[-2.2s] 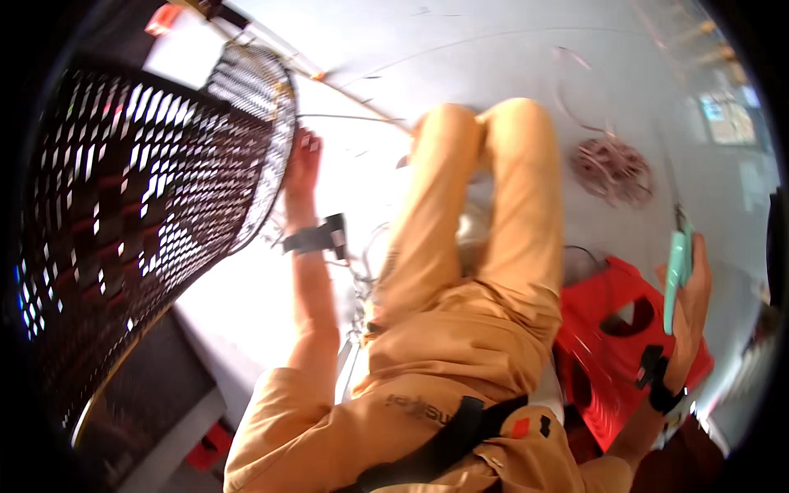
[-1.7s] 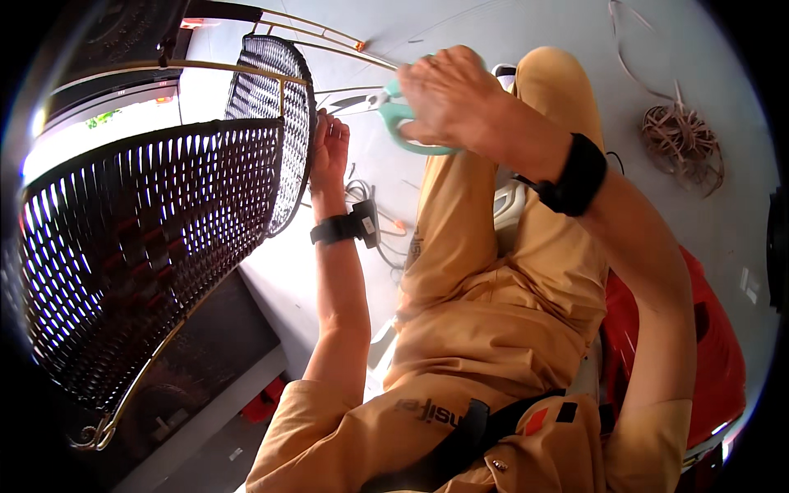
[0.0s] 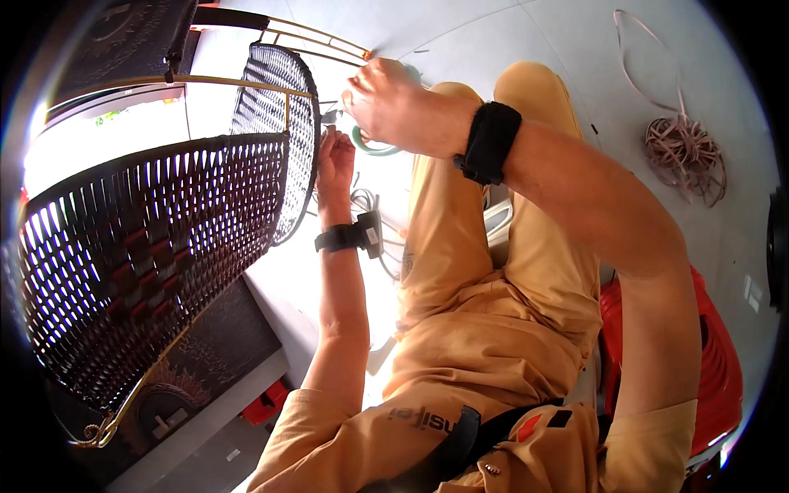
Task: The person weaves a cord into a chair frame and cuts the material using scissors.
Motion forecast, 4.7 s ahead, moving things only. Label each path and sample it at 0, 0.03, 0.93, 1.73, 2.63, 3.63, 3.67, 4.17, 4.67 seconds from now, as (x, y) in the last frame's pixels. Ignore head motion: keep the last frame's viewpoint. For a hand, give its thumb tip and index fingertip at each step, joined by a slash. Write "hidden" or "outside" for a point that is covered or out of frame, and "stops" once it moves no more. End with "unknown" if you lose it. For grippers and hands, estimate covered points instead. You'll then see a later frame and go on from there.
mint green scissors: (350, 118) (355, 119) (735, 345) (646, 488) hidden hidden hidden hidden hidden
dark woven chair with gold frame: (216, 203) (216, 203) (216, 203) (216, 203) (216, 203) (197, 182) (201, 170) (226, 134) (235, 139)
left hand: (333, 132)/(331, 129) (333, 133)/(333, 131) (354, 179)/(362, 173) (368, 165)/(376, 162) (308, 253)/(313, 243) (195, 215)/(185, 212) (195, 207)/(182, 206) (191, 156)/(168, 184) (183, 116)/(163, 149)
right hand: (375, 121)/(370, 91) (377, 126)/(371, 96) (724, 341)/(716, 338) outside (635, 154)/(629, 115) (162, 108)/(106, 65) (165, 94)/(116, 43) (255, 117)/(226, 61) (275, 119)/(258, 72)

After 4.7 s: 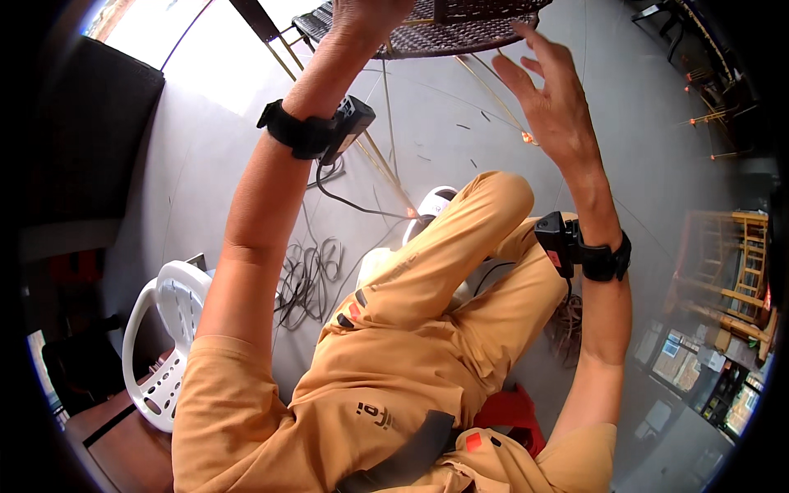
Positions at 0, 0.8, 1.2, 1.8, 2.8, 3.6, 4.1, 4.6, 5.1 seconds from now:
dark woven chair with gold frame: (438, 25) hidden hidden (471, 9) (471, 13) (549, 50) (528, 48) (533, 49) (540, 27)
long dark weaving cord: (308, 153) (308, 153) (308, 153) (308, 153) (308, 153) (308, 153) (308, 153) (284, 189) (381, 89)
right hand: (493, 71)/(522, 32) (391, 218)/(394, 217) (413, 249)/(413, 244) (503, 50)/(517, 35) outside/(615, 29) (708, 130)/(715, 123) (658, 77)/(662, 63) (649, 80)/(667, 69) (587, 53)/(612, 31)

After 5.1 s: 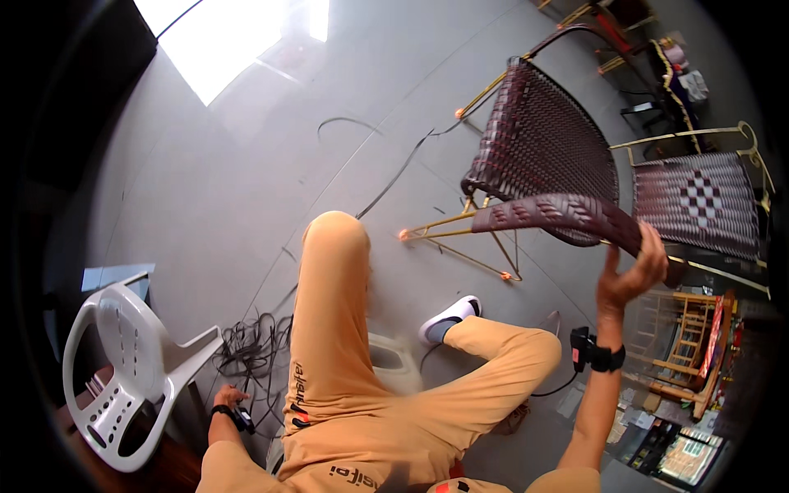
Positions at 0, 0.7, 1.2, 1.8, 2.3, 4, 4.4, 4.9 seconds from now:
dark woven chair with gold frame: (567, 160) (593, 186) (581, 228) (586, 262) (589, 266) (503, 204) (526, 263) (514, 254)
left hand: (241, 389)/(238, 390) (236, 244)/(235, 230) (266, 162)/(269, 146) (592, 88)/(584, 62) (580, 93)/(560, 77) (448, 78)/(442, 61) (513, 127)/(478, 106) (479, 116)/(449, 93)
right hand: (613, 235)/(642, 219) (534, 176)/(536, 180) (580, 325)/(583, 326) (591, 412)/(617, 403) (584, 382)/(596, 393) outside outside outside

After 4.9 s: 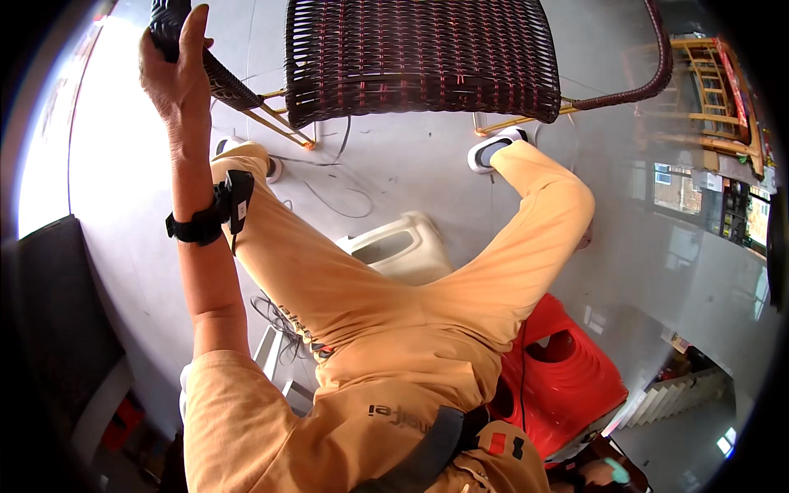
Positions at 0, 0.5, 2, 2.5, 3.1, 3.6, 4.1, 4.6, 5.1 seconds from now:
mint green scissors: (615, 470) (607, 275) (411, 250) (400, 232) (392, 236) (418, 228) (594, 274) (611, 443) (586, 463)
dark woven chair with gold frame: (419, 55) (439, 38) stops
long dark weaving cord: (344, 139) (344, 139) (322, 207) (328, 200) (330, 201) (359, 141) stops
left hand: (194, 17)/(181, 28) (325, 169)/(326, 169) (319, 245)/(329, 240) (324, 238)/(330, 240) (327, 237)/(333, 242) (278, 217)/(284, 210) (98, 295)/(94, 265) (205, 108)/(204, 85) (171, 98)/(166, 78)
right hand: (638, 414)/(635, 412) (589, 260)/(603, 255) (413, 267)/(429, 249) (395, 246)/(403, 235) (388, 250)/(408, 241) (415, 241)/(437, 239) (583, 273)/(577, 281) (614, 437)/(601, 441) (619, 422)/(620, 426)

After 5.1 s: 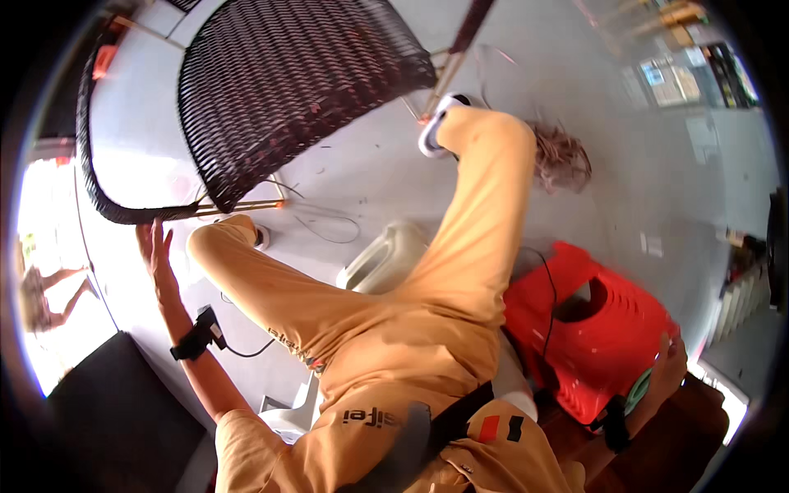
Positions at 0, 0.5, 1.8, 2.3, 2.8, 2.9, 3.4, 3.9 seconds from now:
dark woven chair with gold frame: (290, 86) (281, 84) (265, 82) (273, 73) (265, 75) (263, 74) (245, 91) (235, 101)
long dark weaving cord: (246, 204) (246, 204) (246, 204) (246, 204) (246, 204) (246, 204) (246, 204) (208, 187)
left hand: (144, 234)/(137, 223) (192, 218)/(198, 213) (159, 195)/(167, 211) (161, 187)/(168, 203) (150, 179)/(161, 195) stops
right hand: (657, 326)/(664, 330) (440, 85)/(459, 61) (436, 55)/(455, 63) (441, 65)/(461, 63) (434, 58)/(457, 56) (434, 59)/(458, 54) (268, 188)/(239, 199) (219, 215)/(215, 215)

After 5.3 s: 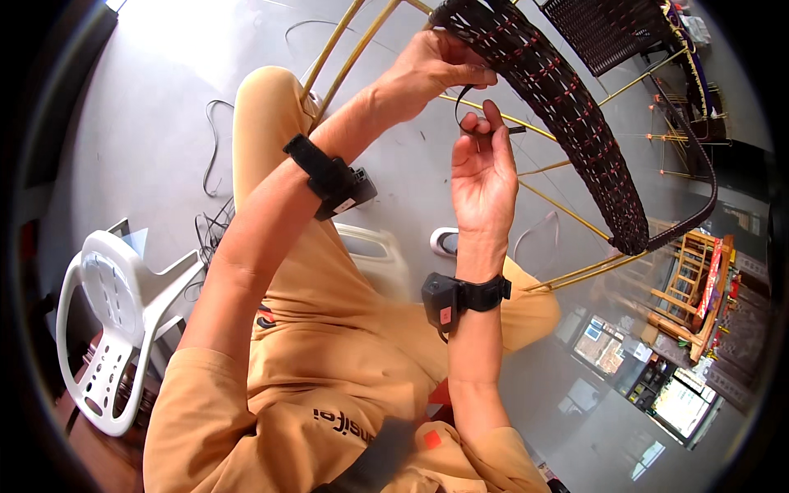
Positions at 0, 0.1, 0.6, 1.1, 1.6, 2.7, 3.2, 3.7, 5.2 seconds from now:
long dark weaving cord: (461, 113) (463, 115) (473, 99) (480, 84) (481, 78) hidden hidden hidden hidden
left hand: (491, 76)/(498, 66) (493, 76)/(498, 67) (493, 78)/(502, 62) (476, 57)/(486, 55) (471, 54)/(489, 54) (502, 73)/(508, 56) (497, 67)/(500, 54) (500, 67)/(503, 54) (496, 68)/(484, 47)
right hand: (509, 129)/(490, 107) (504, 126)/(488, 105) (498, 87)/(496, 74) (494, 81)/(503, 72) (498, 76)/(509, 60) (544, 63)/(526, 39) (516, 68)/(513, 47) (504, 71)/(517, 49) (539, 59)/(520, 35)

